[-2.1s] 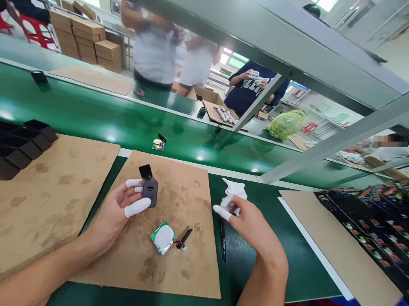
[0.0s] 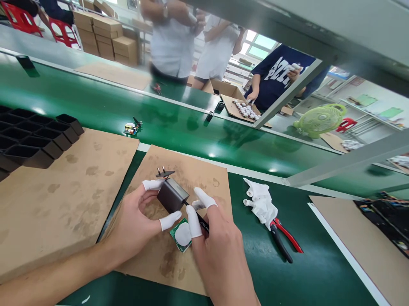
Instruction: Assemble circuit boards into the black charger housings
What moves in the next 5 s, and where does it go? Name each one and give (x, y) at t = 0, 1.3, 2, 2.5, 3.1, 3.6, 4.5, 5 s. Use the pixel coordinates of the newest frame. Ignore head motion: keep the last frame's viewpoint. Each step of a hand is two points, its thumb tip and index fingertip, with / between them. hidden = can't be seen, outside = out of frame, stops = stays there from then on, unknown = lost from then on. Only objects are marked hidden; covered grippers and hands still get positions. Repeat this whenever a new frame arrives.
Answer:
black charger housing with plug cover: (172, 195) (167, 198) (171, 196) (173, 200) (162, 193) (139, 211) (137, 216) (133, 222)
thin black screwdriver: (201, 221) (193, 220) (247, 232) (250, 227) (243, 222) stops
left hand: (181, 213)/(167, 186) (172, 213)/(158, 188) (175, 211)/(165, 185) (176, 213)/(168, 189) (170, 203)/(157, 180) (139, 240)/(129, 210) (134, 234)/(134, 214) (137, 241)/(137, 223)
right hand: (193, 210)/(189, 198) (189, 212)/(177, 217) (238, 221)/(231, 209) (244, 220)/(239, 213) (217, 226)/(216, 214) (137, 225)/(135, 210) (138, 228)/(138, 213) (124, 223)/(134, 195)

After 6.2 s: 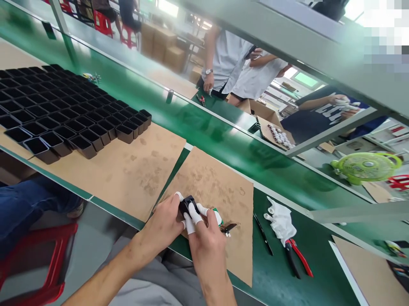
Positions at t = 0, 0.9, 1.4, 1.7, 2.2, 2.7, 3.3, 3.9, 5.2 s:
left hand: (174, 221)/(179, 213) (177, 223)/(179, 219) (176, 223)/(181, 216) (176, 226)/(179, 218) (178, 225)/(176, 204) (170, 212)/(168, 198) (170, 212)/(169, 201) (170, 211)/(169, 200) (168, 209)/(169, 199)
right hand: (195, 220)/(186, 222) (192, 225)/(186, 214) (195, 224)/(186, 213) (197, 230)/(188, 212) (196, 223)/(191, 209) (195, 224)/(192, 208) (190, 222)/(191, 209) (193, 218)/(192, 209) (194, 212)/(189, 203)

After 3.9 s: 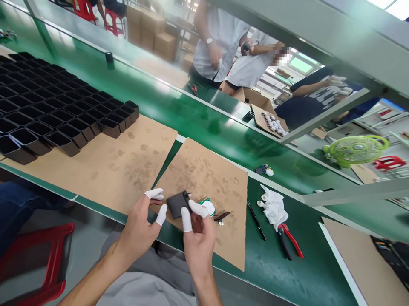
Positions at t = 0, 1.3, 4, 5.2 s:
black charger housing with plug cover: (178, 204) (183, 194) (269, 146) (239, 123)
left hand: (162, 204)/(162, 194) (160, 203)/(162, 192) (187, 185)/(183, 177) (218, 147)/(216, 142)
right hand: (186, 211)/(185, 201) (187, 204)/(181, 196) (238, 140)/(244, 138) unknown

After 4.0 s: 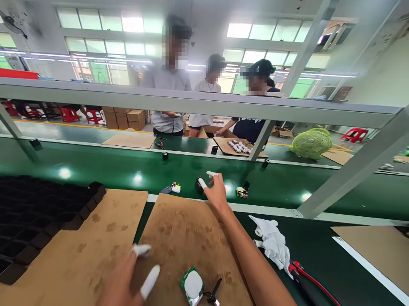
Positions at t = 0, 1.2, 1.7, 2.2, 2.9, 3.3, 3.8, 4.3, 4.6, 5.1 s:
black charger housing with plug cover: (201, 186) (140, 191) stops
open black charger housing: hidden hidden (59, 215) (160, 238) (164, 261) (168, 273) (166, 273) (166, 274) (165, 275) (163, 263)
green circuit board with black plug cover: (242, 192) hidden hidden (165, 228) (200, 267) (189, 285) (184, 283) (183, 283) (182, 282) (214, 273)
left hand: (155, 255)/(153, 245) (180, 193)/(177, 189) (72, 216)/(73, 214) (161, 251)/(161, 239) (167, 274)/(166, 243) (170, 282)/(174, 248) (170, 282)/(175, 247) (170, 285)/(176, 246) (170, 287)/(176, 245) (168, 278)/(170, 247)

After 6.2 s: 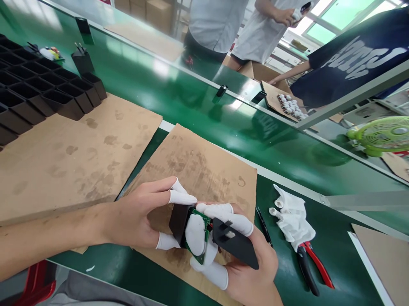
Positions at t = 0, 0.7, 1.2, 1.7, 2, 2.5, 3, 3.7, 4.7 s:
green circuit board with black plug cover: (197, 235) (194, 231) (193, 230) (206, 237) (199, 234) (193, 230) (190, 227) (198, 236) (193, 231)
right hand: (183, 260)/(206, 211) (182, 257)/(200, 209) (181, 252)/(198, 209) (195, 254)/(215, 212) (188, 255)/(214, 213) (187, 248)/(200, 209) (178, 249)/(195, 207) (186, 269)/(209, 213) (183, 258)/(201, 210)

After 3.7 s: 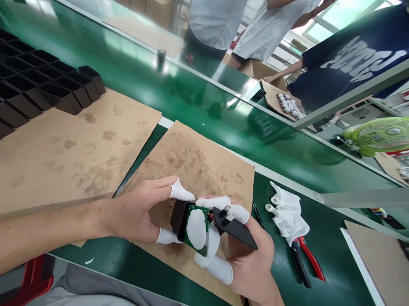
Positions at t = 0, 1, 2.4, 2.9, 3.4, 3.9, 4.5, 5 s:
green circuit board with black plug cover: (197, 229) (192, 225) (193, 225) (191, 224) (192, 223) (196, 225) (191, 225) (189, 223)
left hand: (183, 234)/(196, 203) (182, 234)/(197, 205) (180, 226)/(194, 201) stops
right hand: (185, 260)/(208, 207) (182, 250)/(200, 204) (183, 247)/(203, 208) (184, 244)/(200, 205) (184, 246)/(206, 206) (188, 244)/(209, 205) (182, 249)/(202, 208) (180, 246)/(196, 204)

